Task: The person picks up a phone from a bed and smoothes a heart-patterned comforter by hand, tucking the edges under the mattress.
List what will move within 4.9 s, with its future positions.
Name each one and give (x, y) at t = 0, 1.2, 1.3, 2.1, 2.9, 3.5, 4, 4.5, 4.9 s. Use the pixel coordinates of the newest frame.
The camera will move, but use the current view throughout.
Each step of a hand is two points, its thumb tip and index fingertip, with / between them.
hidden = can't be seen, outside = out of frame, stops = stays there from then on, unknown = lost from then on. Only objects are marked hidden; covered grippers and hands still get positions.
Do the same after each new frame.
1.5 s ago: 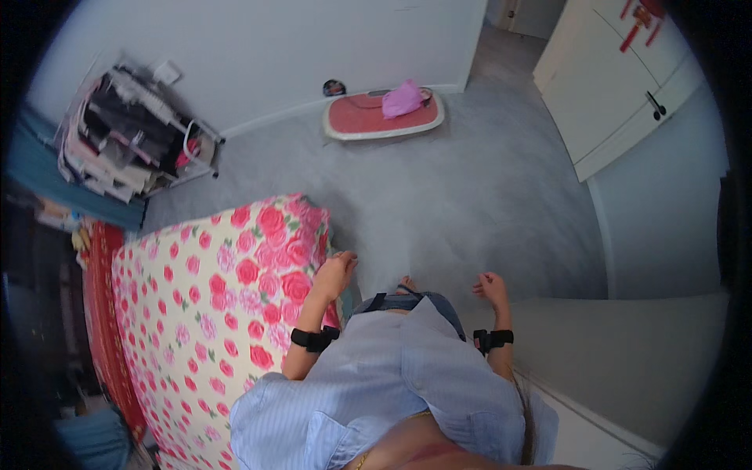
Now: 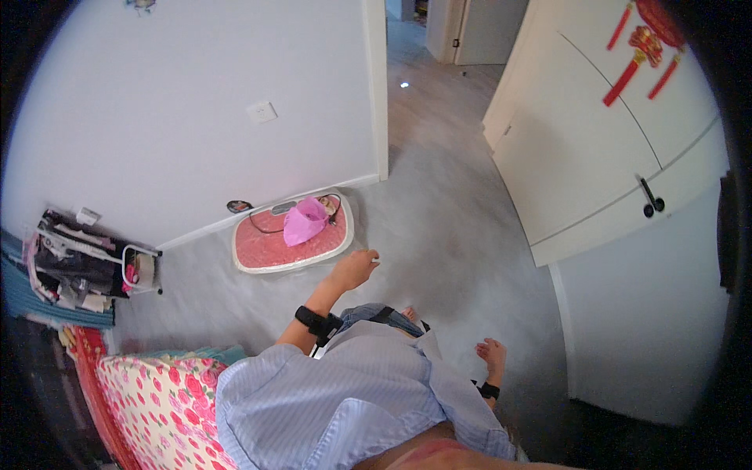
left hand: (377, 262)/(376, 257) (477, 157)/(474, 155) (481, 155)/(478, 153) (460, 117)/(457, 117) (423, 59)/(420, 61) (378, 40)/(375, 42) (337, 44)/(333, 46) (289, 52)/(287, 56) (240, 68)/(238, 72)
right hand: (491, 336)/(487, 338) (619, 223)/(615, 223) (625, 221)/(620, 222) (610, 157)/(598, 159) (518, 55)/(512, 63) (438, 17)/(436, 25) outside/(348, 0) outside (250, 5)/(252, 10)

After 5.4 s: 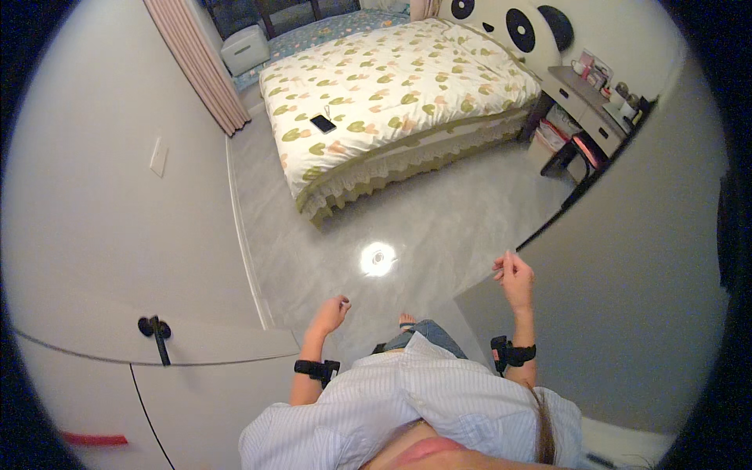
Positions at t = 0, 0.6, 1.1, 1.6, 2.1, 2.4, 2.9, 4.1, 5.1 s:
smartphone with beaded strap: (323, 123) (323, 123) (328, 126) (323, 125) (355, 163) (381, 196) (358, 151) (323, 127) (323, 127)
left hand: (350, 301)/(348, 298) (335, 160)/(337, 165) (335, 144)/(335, 148) (331, 140)/(331, 143) (342, 177)/(346, 177) (360, 202)/(366, 208) (350, 165)/(355, 166) (354, 116)/(357, 117) (450, 102)/(433, 96)
right hand: (510, 250)/(502, 261) (449, 173)/(447, 186) (425, 158)/(421, 170) (429, 200)/(425, 211) (430, 274)/(425, 282) (416, 331)/(412, 335) (413, 292)/(409, 295) (508, 144)/(507, 150) (498, 89)/(499, 92)

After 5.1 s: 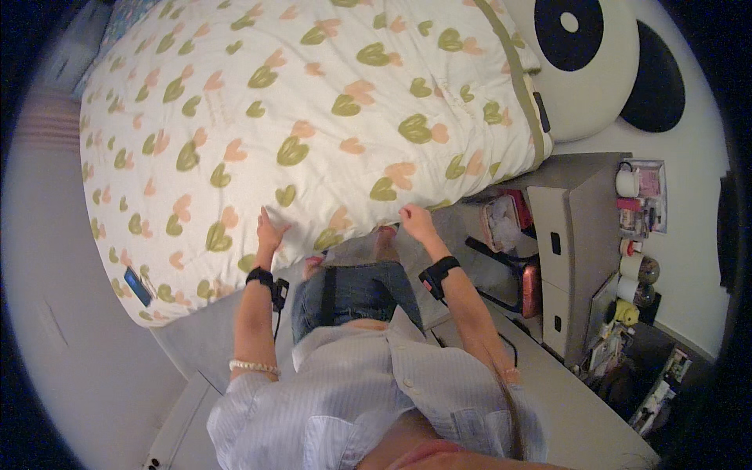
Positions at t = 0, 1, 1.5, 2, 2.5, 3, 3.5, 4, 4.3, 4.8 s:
white heart-patterned comforter: (276, 117) (276, 117) (276, 117) (276, 117) (276, 117) (371, 70) (397, 73) (383, 80) (375, 88) (362, 65)
left hand: (292, 224)/(263, 203) (311, 232)/(279, 207) (313, 230)/(280, 205) (315, 233)/(289, 210) (312, 232)/(283, 204) (408, 155)/(386, 121) (415, 147)/(389, 114) (416, 150)/(393, 114) (399, 164)/(372, 133) (413, 155)/(389, 121)
right hand: (405, 207)/(407, 208) (466, 258)/(470, 252) (331, 182)/(325, 164) (388, 141)/(388, 134) (384, 228)/(383, 228) (513, 88)/(521, 87) (532, 82)/(535, 85) (523, 75)/(532, 68) (430, 108)/(423, 95) (533, 73)/(537, 78)

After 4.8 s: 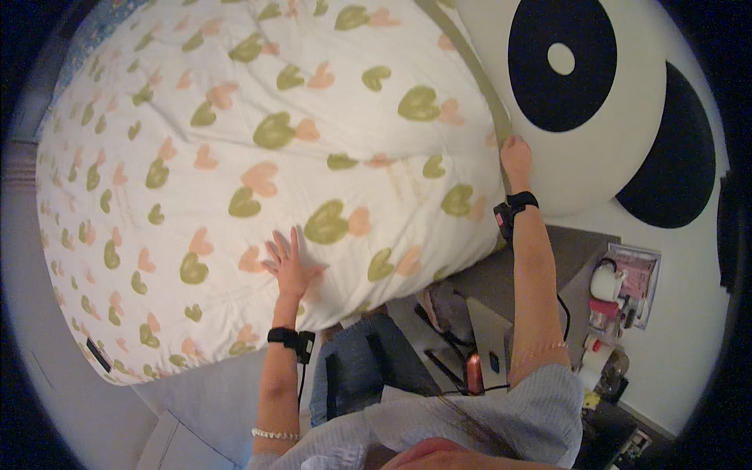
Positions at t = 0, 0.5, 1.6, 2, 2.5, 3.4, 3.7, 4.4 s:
white heart-patterned comforter: (253, 159) (246, 116) (252, 116) (265, 117) (293, 168) (225, 241) (218, 258) (185, 241)
right hand: (509, 137)/(514, 142) (432, 24)/(451, 24) outside (348, 57)/(350, 39) (445, 199)/(457, 187) (397, 149)/(409, 137) (235, 344)/(223, 335) (181, 260)/(178, 255)

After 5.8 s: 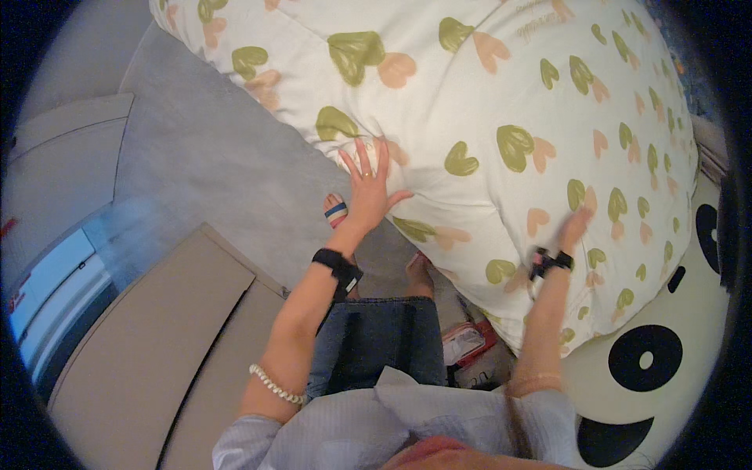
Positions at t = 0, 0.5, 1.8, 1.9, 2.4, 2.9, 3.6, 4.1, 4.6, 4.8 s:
white heart-patterned comforter: (517, 123) (433, 90) (415, 25) (415, 31) (399, 31) (383, 7) (420, 34) (384, 42) (403, 60) (393, 40)
left hand: (386, 200)/(362, 156) (225, 203)/(225, 197) (232, 17)/(217, 24) (223, 23)/(210, 31) (211, 27)/(202, 37) (211, 28)/(201, 39) (208, 28)/(200, 37) (207, 30)/(204, 38) (212, 27)/(209, 36) (211, 23)/(210, 32)
right hand: (557, 195)/(567, 191) (284, 193)/(283, 180) (574, 173)/(575, 176) (570, 181)/(573, 186) (310, 13)/outside (562, 108)/(574, 110) (297, 50)/(297, 52) (540, 94)/(549, 99) (223, 165)/(223, 164) (459, 113)/(466, 106)

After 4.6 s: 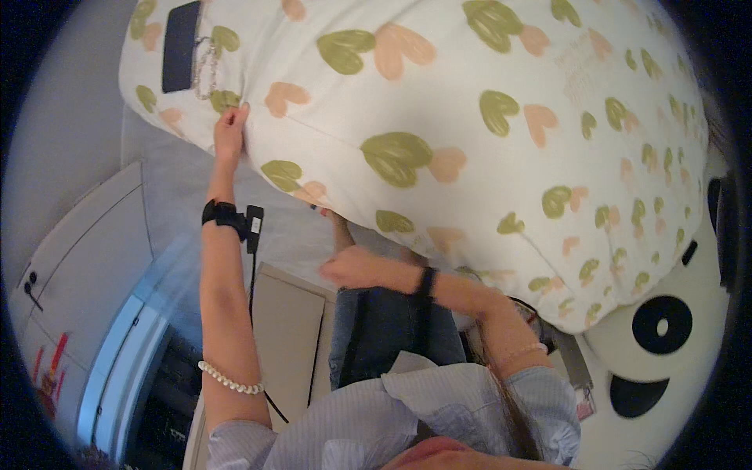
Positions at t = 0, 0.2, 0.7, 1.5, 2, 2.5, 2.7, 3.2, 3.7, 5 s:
smartphone with beaded strap: (180, 47) (180, 47) (180, 47) (187, 46) (173, 45) (418, 68) (542, 154) (537, 159) stops
white heart-patterned comforter: (470, 117) (471, 121) (441, 44) (441, 44) (441, 44) (442, 70) (442, 81) (403, 74) (383, 24) (320, 3)
left hand: (242, 110)/(243, 120) (242, 111)/(245, 120) (223, 194)/(235, 200) (208, 216)/(216, 219) (194, 177)/(202, 182) (202, 122)/(209, 127) (190, 105)/(192, 114) (176, 103)/(179, 114) (149, 153)/(157, 158) (133, 78)/(136, 76)
right hand: (335, 271)/(332, 266) (531, 192)/(536, 181) (264, 194)/(268, 172) (219, 69)/(223, 70) (197, 66)/(201, 65) (431, 130)/(430, 115) (513, 180)/(516, 171) (497, 89)/(522, 87) (361, 71)/(369, 57) (466, 96)/(490, 91)

